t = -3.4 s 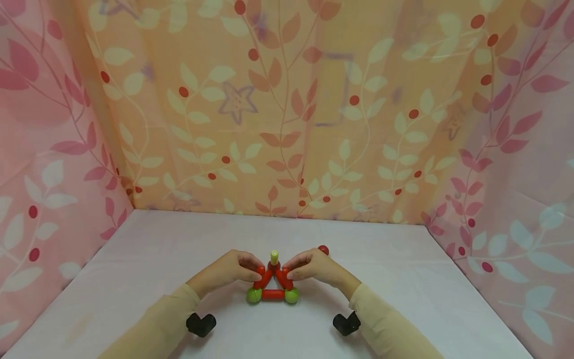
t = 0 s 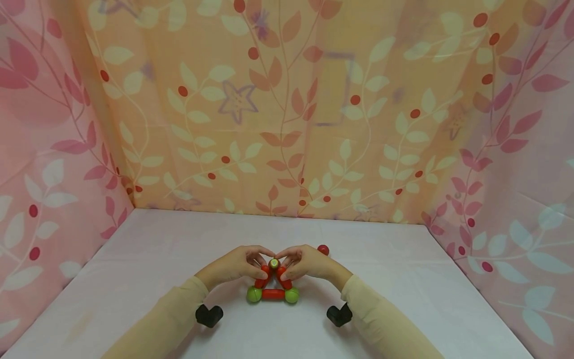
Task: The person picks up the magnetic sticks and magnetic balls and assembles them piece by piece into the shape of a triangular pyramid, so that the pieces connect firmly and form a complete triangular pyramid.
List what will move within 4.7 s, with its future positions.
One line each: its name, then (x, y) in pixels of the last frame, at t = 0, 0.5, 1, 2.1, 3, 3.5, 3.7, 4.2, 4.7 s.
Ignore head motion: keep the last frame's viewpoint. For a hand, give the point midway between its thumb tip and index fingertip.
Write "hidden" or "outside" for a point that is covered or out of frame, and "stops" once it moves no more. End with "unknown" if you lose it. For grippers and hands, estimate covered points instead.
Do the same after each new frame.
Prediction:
right hand: (276, 270) (279, 269) (279, 271) (277, 270) (276, 271) (277, 271) (277, 270) (282, 266) (293, 258)

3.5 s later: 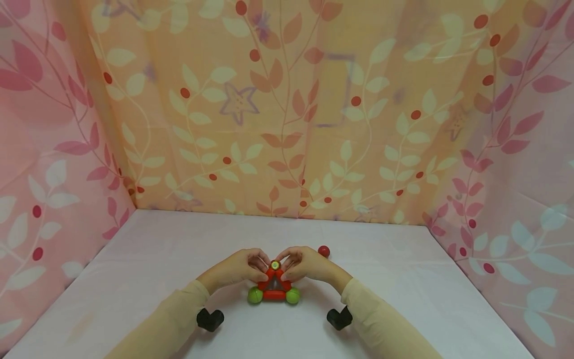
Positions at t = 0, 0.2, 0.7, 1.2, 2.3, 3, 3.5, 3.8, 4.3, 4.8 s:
left hand: (267, 274) (268, 273) (267, 272) (263, 268) (254, 282) (253, 290) stops
right hand: (278, 272) (278, 271) (282, 266) (293, 259) (323, 243) (329, 242) (329, 246) (328, 246) (324, 248) (322, 251)

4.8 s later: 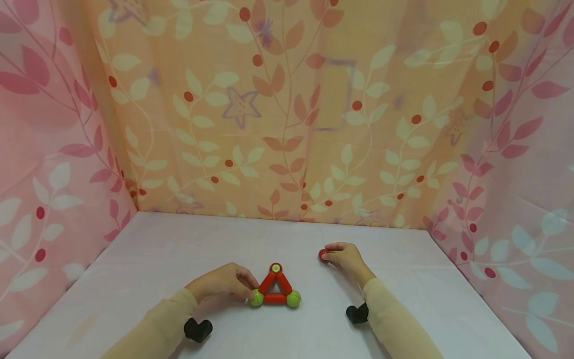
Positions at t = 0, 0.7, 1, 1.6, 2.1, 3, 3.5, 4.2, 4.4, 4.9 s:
red magnetic ball: (325, 256) (319, 255) (316, 256) (311, 256) (307, 256) (299, 259) (297, 259) (293, 259) (291, 260) (288, 261)
right hand: (323, 253) (318, 253) (315, 254) (310, 254) (306, 254) (296, 257) (295, 258) (291, 256) (290, 257) (286, 258)

